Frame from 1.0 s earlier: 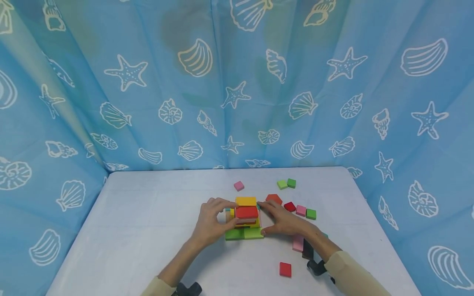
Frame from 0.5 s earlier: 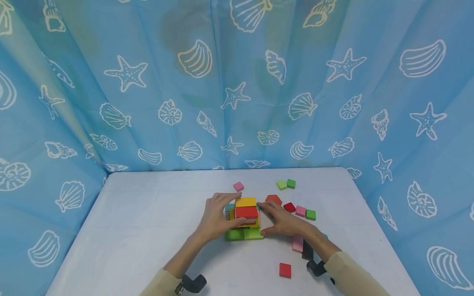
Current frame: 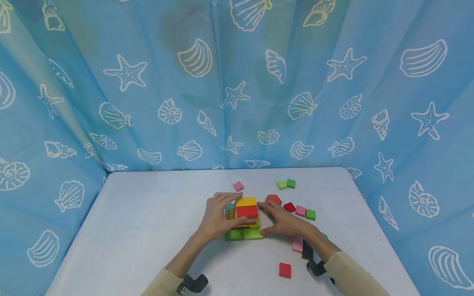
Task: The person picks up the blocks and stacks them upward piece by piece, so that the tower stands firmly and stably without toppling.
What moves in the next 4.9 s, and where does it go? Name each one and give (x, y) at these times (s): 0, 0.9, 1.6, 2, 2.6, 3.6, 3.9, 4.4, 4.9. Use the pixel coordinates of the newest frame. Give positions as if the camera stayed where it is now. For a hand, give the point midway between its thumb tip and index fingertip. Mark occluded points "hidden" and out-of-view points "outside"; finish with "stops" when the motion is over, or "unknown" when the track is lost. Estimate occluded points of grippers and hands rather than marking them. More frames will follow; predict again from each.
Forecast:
pink square block: (238, 186) (238, 186) (239, 187) (239, 189) (235, 182) (253, 198) (252, 198) (245, 198) (241, 199)
left hand: (249, 203) (240, 185) (244, 186) (243, 188) (239, 181) (256, 197) (255, 197) (250, 196) (245, 198)

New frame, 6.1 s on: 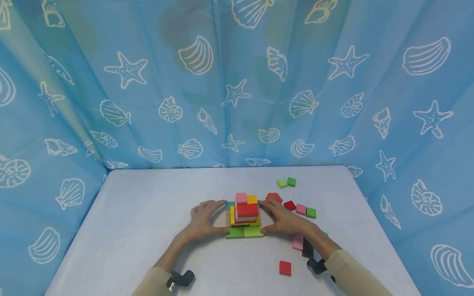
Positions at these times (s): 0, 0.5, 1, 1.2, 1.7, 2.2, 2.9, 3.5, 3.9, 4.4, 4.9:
dark red square block: (290, 206) (290, 206) (290, 206) (290, 206) (289, 207) (273, 195) (252, 197) stops
right hand: (262, 214) (262, 213) (283, 203) (291, 205) (292, 207) (276, 195) (256, 195) (254, 196) (263, 188) (286, 181) (292, 181)

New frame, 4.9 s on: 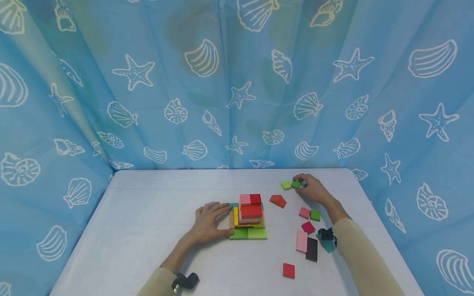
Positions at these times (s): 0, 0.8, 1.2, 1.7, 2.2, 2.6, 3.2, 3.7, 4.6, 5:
green square block: (295, 184) (283, 181) (267, 196) (261, 210) (259, 209) stops
lime square block: (286, 185) (286, 185) (286, 185) (286, 185) (286, 185) (286, 185) (286, 185) (286, 185) (284, 183) (263, 187)
right hand: (296, 183) (285, 182) (271, 195) (265, 205) (264, 204) (262, 205) (262, 204) (284, 194) (285, 183) (267, 188)

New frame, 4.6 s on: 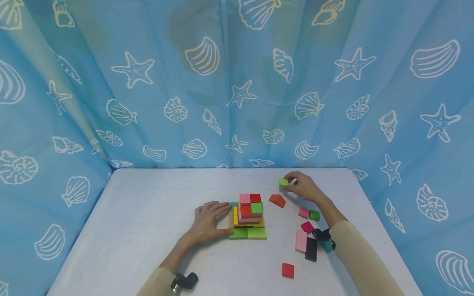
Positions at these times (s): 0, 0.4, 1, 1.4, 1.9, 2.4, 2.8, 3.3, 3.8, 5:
lime square block: (284, 183) (263, 187) (246, 208) stops
pink square block: (304, 212) (304, 212) (304, 212) (304, 212) (304, 212) (304, 212) hidden hidden hidden (291, 194)
right hand: (285, 182) (267, 187) (250, 207) (251, 209) (251, 209) (249, 206) (255, 204) (255, 203) (268, 197) (292, 194)

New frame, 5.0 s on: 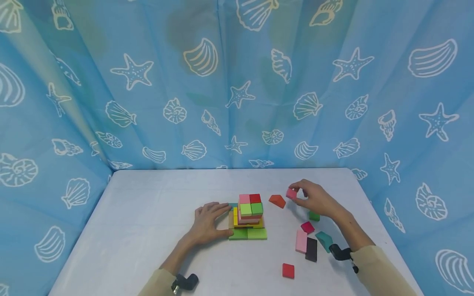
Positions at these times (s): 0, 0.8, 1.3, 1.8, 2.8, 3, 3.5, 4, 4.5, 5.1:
pink square block: (291, 194) (255, 197) stops
green square block: (314, 216) (314, 216) (314, 216) (314, 216) (311, 211) (300, 204) (256, 186) (244, 195) stops
right hand: (291, 194) (258, 197) (257, 197) (266, 191) (310, 210) (299, 203) (258, 187) (247, 195) stops

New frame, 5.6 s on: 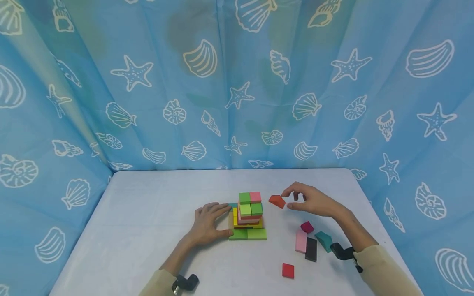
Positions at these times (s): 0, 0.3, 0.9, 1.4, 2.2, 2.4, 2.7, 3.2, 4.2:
magenta square block: (307, 228) (307, 228) (301, 220) (276, 200) (260, 208) (260, 208) (258, 207) stops
right hand: (286, 200) (304, 220) (300, 218) (277, 202) (265, 207) (267, 208) (266, 210) (264, 209) (288, 256)

